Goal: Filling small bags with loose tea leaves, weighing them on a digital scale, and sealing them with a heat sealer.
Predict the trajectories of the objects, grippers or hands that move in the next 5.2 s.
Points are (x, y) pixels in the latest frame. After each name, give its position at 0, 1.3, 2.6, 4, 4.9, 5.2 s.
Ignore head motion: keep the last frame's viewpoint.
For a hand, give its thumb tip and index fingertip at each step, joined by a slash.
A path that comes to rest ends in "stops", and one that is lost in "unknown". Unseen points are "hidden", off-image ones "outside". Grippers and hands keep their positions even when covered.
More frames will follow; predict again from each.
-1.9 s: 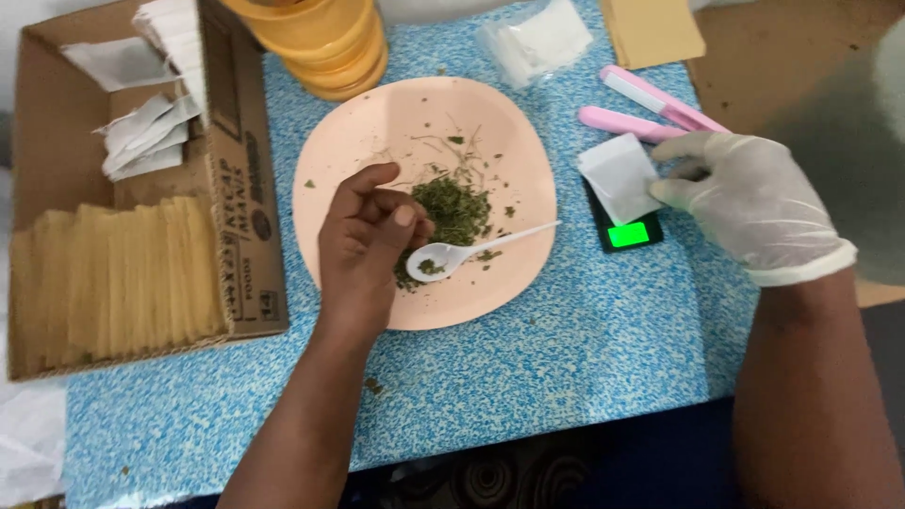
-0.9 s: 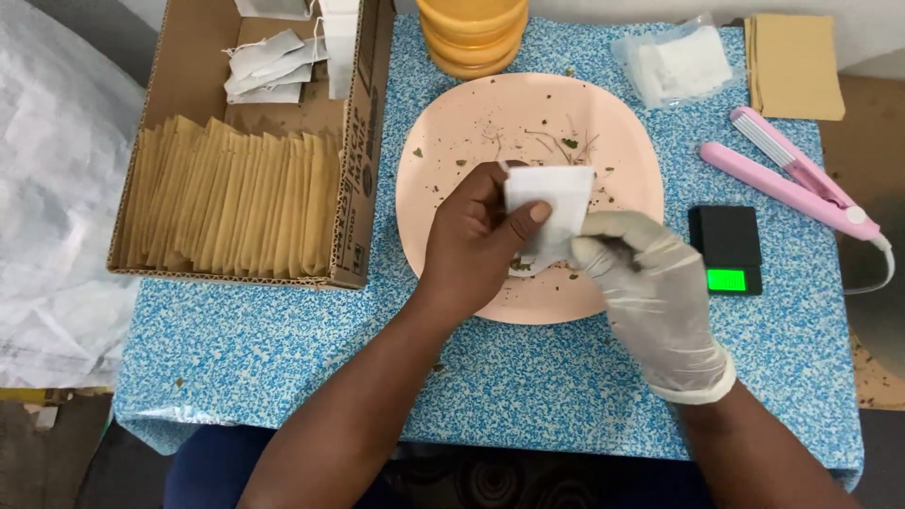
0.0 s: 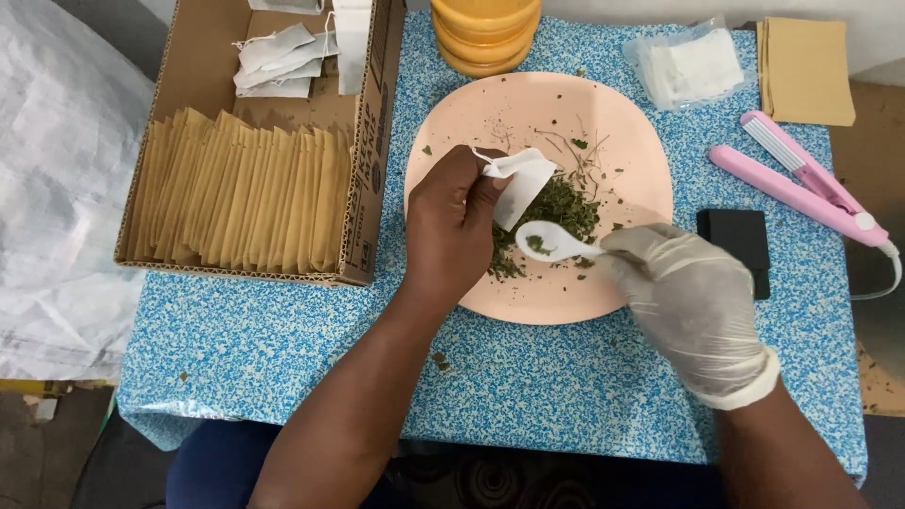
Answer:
white tea bag: (520, 187) (577, 247) (578, 245) (584, 219) (592, 214) (594, 208)
white plastic spoon: (568, 246) (638, 206) (639, 204) (578, 260) stops
left hand: (496, 173)/(492, 188) (563, 227)/(548, 246) (562, 227)/(547, 247) (532, 194)/(539, 173) (563, 231)/(587, 201) (536, 203)/(532, 174)
right hand: (607, 257)/(598, 245) (669, 225)/(684, 210) (671, 229)/(675, 209) (610, 236)/(600, 211) (611, 230)/(605, 206) (619, 225)/(623, 198)

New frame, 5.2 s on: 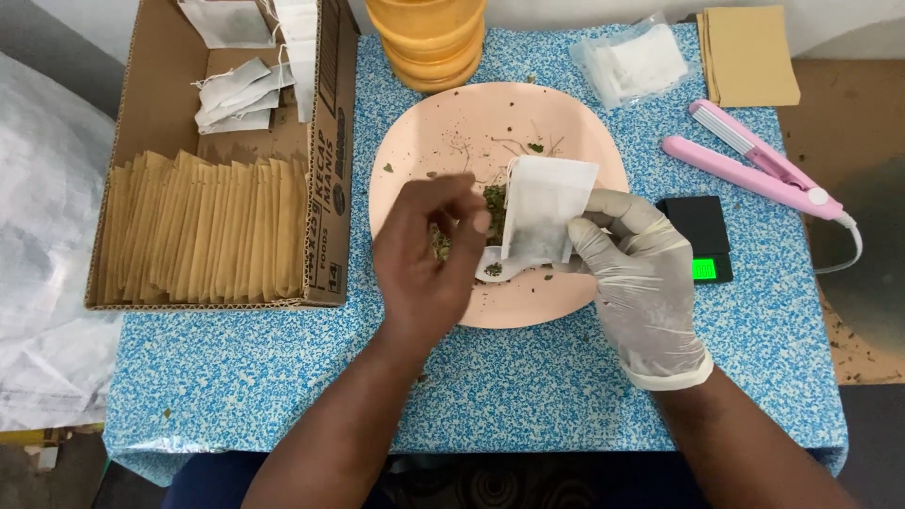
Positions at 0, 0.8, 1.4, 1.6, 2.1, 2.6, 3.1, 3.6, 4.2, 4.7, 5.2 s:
white tea bag: (546, 211) (536, 221) (531, 224) (530, 224) (525, 229) (508, 214) stops
left hand: (478, 213)/(469, 187) (518, 225)/(487, 177) (488, 204)/(487, 174) (479, 199)/(480, 179) (511, 221)/(498, 185) (502, 215)/(486, 179) (502, 217)/(483, 180) stops
right hand: (571, 225)/(573, 198) (560, 233)/(556, 207) (557, 236)/(555, 212) (554, 237)/(552, 212) (551, 237)/(546, 215) (664, 181)/(654, 185) (729, 222)/(705, 183) (728, 228)/(701, 192) (722, 216)/(746, 164) (755, 262)/(738, 189) (741, 266)/(736, 196)

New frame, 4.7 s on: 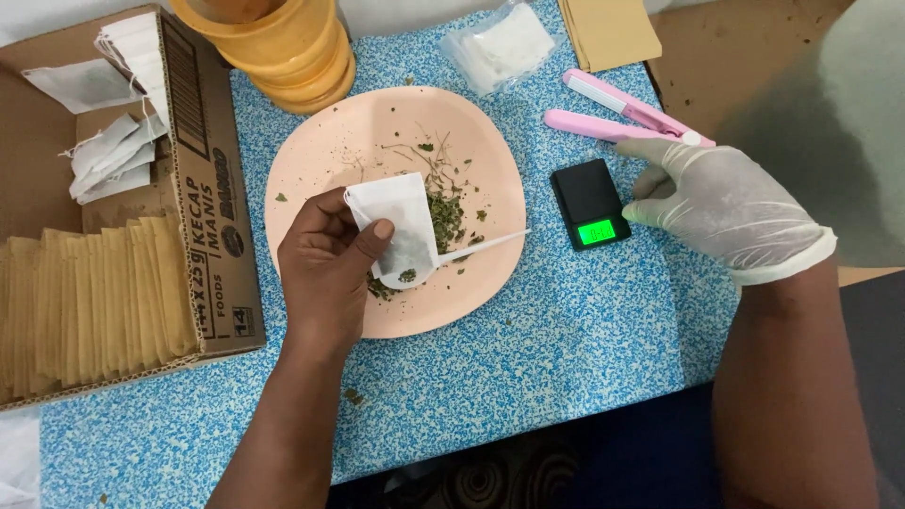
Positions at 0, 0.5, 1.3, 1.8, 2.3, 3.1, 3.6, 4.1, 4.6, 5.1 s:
white tea bag: (394, 226) (394, 225) (410, 232) (416, 230) (585, 153) (584, 184) stops
left hand: (388, 227)/(362, 191) (388, 228)/(362, 190) (401, 235)/(376, 204) (410, 238)/(383, 197) (375, 223)/(351, 180) (378, 225)/(356, 184) stops
right hand: (634, 214)/(607, 149) (627, 220)/(610, 155) (584, 189)/(551, 122) (432, 259)/(421, 212) (607, 189)/(605, 117) (614, 207)/(601, 142) (649, 155)/(638, 143) stops

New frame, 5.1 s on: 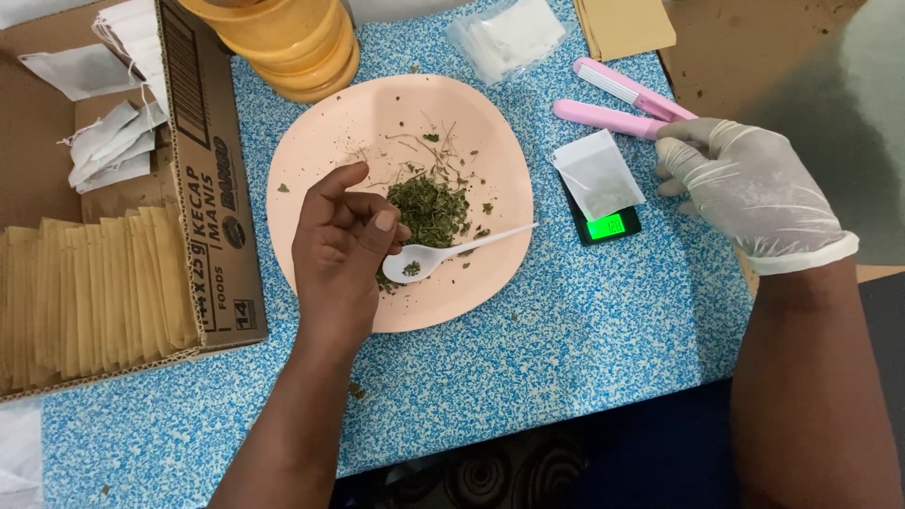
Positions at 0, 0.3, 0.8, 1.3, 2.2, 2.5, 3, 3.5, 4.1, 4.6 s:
white tea bag: (597, 174) (597, 174) (597, 174) (597, 174) (597, 174) (596, 175) (592, 171) (476, 216) (438, 236) (448, 227)
left hand: (387, 216)/(364, 173) (387, 217)/(365, 173) (386, 217)/(366, 172) (386, 216)/(366, 173) (387, 218)/(366, 174) (387, 217)/(366, 173) (389, 220)/(374, 181) (403, 235)/(420, 206) (447, 280)/(441, 199) (449, 266)/(443, 210)
right hand: (662, 145)/(650, 133) (664, 146)/(648, 133) (665, 147)/(649, 134) (661, 148)/(645, 137) (656, 152)/(644, 138) (622, 175)/(625, 138) (633, 184)/(596, 134) (519, 237)/(503, 200) (460, 235)/(471, 157) (478, 234)/(469, 147)

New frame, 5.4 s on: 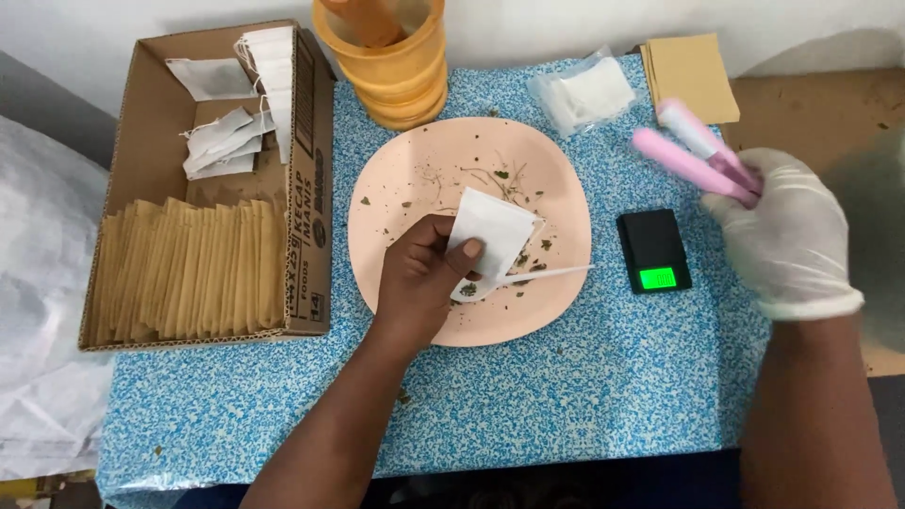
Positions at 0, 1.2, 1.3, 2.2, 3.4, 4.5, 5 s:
white tea bag: (491, 238) (490, 260) stops
pink heat sealer: (704, 158) (533, 245) stops
right hand: (708, 199)/(720, 163) (539, 274)/(556, 222) (541, 275)/(558, 219) (540, 270)/(556, 221) stops

